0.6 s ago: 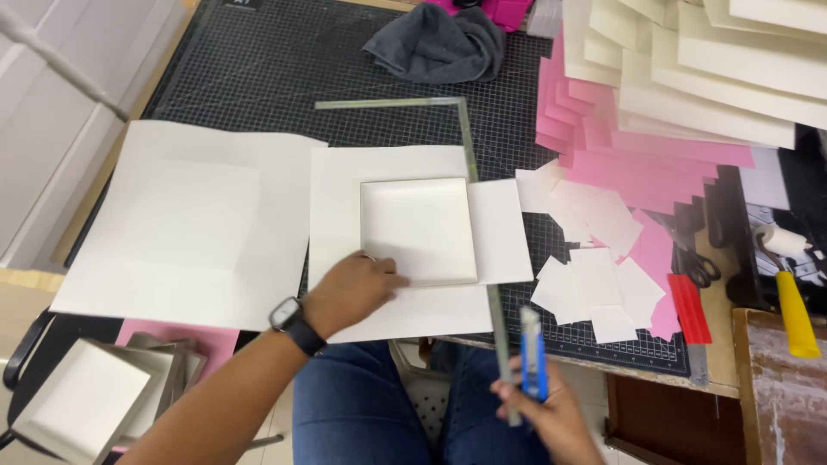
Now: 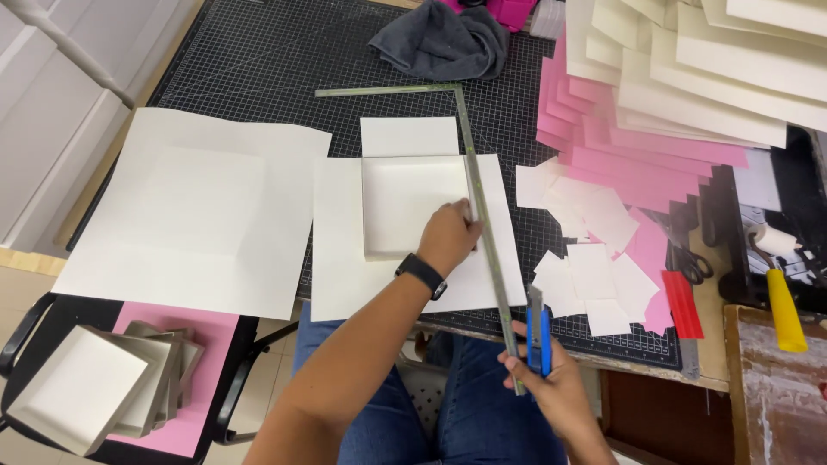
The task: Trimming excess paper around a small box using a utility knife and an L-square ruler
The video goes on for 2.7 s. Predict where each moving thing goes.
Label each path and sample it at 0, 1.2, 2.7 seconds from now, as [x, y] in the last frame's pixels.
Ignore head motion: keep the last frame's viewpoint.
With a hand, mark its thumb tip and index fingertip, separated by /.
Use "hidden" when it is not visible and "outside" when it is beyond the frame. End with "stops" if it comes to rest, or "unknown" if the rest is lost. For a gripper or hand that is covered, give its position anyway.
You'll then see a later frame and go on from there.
blue utility knife: [539, 335] [496, 291] [531, 343]
left hand: [479, 221]/[472, 224] [474, 229]/[476, 236] [455, 239]/[475, 214]
right hand: [509, 358]/[515, 324] [490, 313]/[497, 276] [505, 365]/[520, 345]

